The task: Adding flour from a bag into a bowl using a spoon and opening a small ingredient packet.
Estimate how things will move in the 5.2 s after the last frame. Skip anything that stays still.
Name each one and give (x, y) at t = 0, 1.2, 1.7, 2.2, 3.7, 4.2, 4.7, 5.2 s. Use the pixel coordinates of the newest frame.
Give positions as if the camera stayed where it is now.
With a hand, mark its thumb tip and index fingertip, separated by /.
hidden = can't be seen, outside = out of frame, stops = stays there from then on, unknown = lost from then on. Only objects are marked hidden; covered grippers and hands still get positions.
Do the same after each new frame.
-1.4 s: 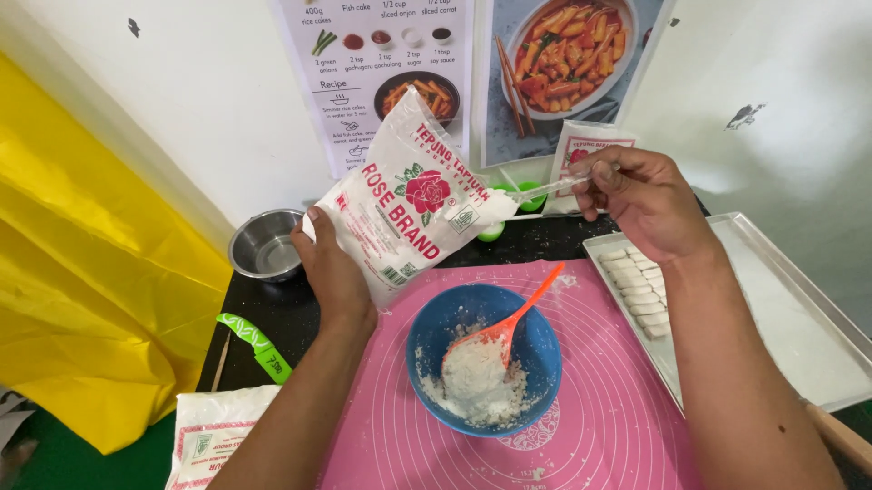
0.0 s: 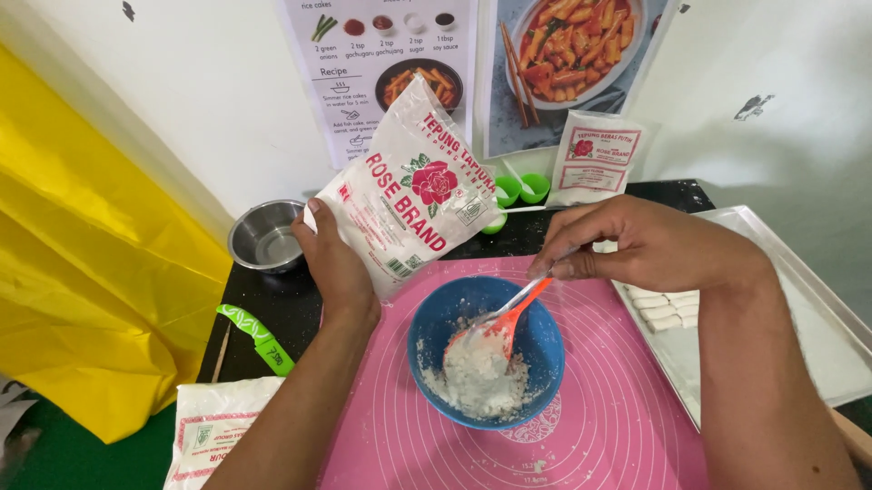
Rose Brand tapioca flour bag: (411, 193) (420, 191) (429, 193) (431, 168) (709, 143) (679, 157) (686, 152) (686, 152)
clear plastic spoon: (515, 299) (544, 181) hidden hidden hidden hidden hidden hidden
left hand: (310, 206)/(321, 200) (317, 201)/(330, 196) (333, 197)/(342, 190) (329, 203)/(343, 194) (469, 273)/(473, 261) (463, 263)/(468, 257) (435, 233)/(437, 240) (412, 226)/(417, 222)
right hand: (554, 274)/(529, 277) (569, 180)/(553, 166) (522, 196)/(513, 188) (470, 220)/(479, 178) (751, 126)/(755, 120) (715, 140)/(717, 150) (639, 176)/(657, 146) (516, 263)/(533, 265)

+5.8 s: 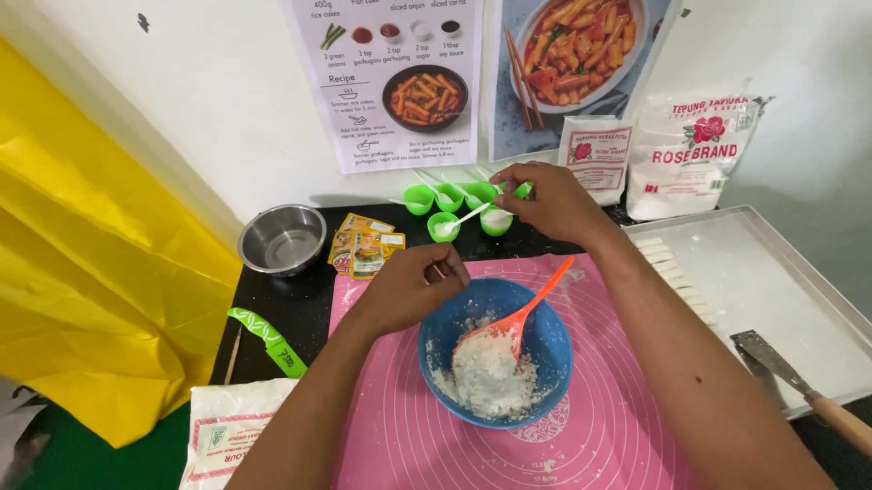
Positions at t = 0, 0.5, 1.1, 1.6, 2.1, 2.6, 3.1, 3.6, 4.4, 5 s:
left hand: (465, 278)/(466, 279) (427, 260)/(421, 234) (435, 264)/(430, 229) (437, 268)/(428, 224) (438, 265)/(434, 229) (438, 263)/(432, 229) (437, 264)/(433, 229) (437, 264)/(433, 230) (439, 266)/(435, 231) (428, 258)/(429, 236)
right hand: (498, 202)/(495, 184) (475, 221)/(472, 209) (461, 214)/(457, 204) (460, 211)/(455, 204) (467, 212)/(462, 204) (481, 202)/(479, 196) (481, 203)/(480, 197) (483, 200)/(482, 194) (485, 199)/(484, 193) (495, 190)/(490, 185)

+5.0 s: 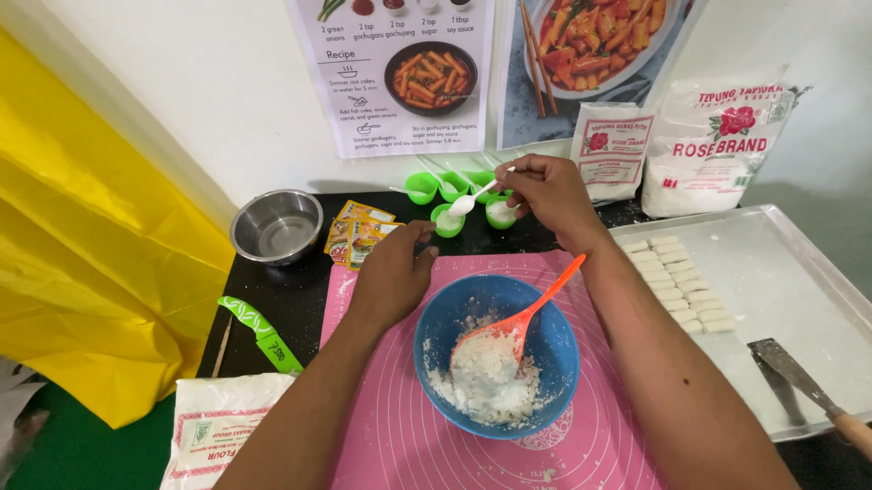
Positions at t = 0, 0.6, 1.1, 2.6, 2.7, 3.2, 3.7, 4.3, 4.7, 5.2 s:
small white plastic spoon: (478, 193) (479, 283) (482, 298) (474, 192) (474, 196) (466, 215) stops
yellow seasoning packet: (365, 241) (365, 241) (365, 241) (365, 241) (365, 241) (385, 238) (377, 201) (438, 218) (386, 229) (398, 253)
left hand: (428, 249)/(430, 226) (433, 252)/(431, 229) (434, 253)/(432, 230) (374, 219)/(362, 180) (370, 217)/(362, 182) (403, 271)/(395, 234) (370, 206)/(369, 194) (438, 209)/(435, 196) (368, 213)/(370, 197) (391, 264)/(366, 234)
right hand: (501, 179)/(496, 173) (491, 246)/(477, 235) (488, 267)/(475, 259) (508, 184)/(506, 177) (503, 190)/(501, 178) (506, 193)/(504, 175) (496, 182)/(493, 168) (475, 202)/(468, 206) (483, 179)/(477, 171) (476, 193)/(467, 185)

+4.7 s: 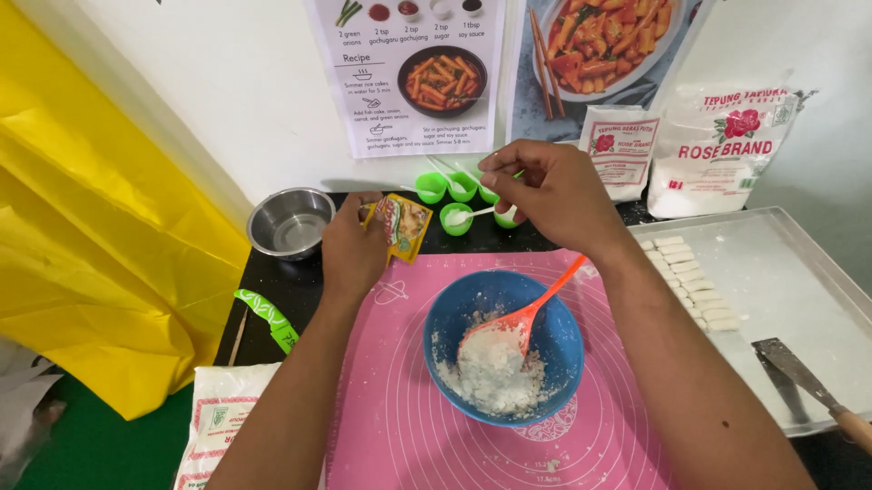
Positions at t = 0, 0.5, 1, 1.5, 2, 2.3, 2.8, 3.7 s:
yellow seasoning packet: (398, 226) (410, 248) stops
yellow seasoning packet: hidden hidden hidden (381, 213) (392, 203) (394, 204) (386, 190) (380, 190)
left hand: (378, 214)/(380, 199) (399, 264)/(375, 235) (385, 252)/(374, 241) (351, 210)/(354, 197) (370, 221)/(378, 203) (369, 219)/(372, 203) (351, 180)/(359, 180) (350, 179)/(354, 167)
right hand: (491, 182)/(484, 174) (483, 195)/(475, 188) (480, 203)/(473, 197) (476, 209)/(470, 203) (475, 212)/(469, 205) (479, 206)/(472, 198) (481, 201)/(472, 196) (472, 213)/(466, 206)

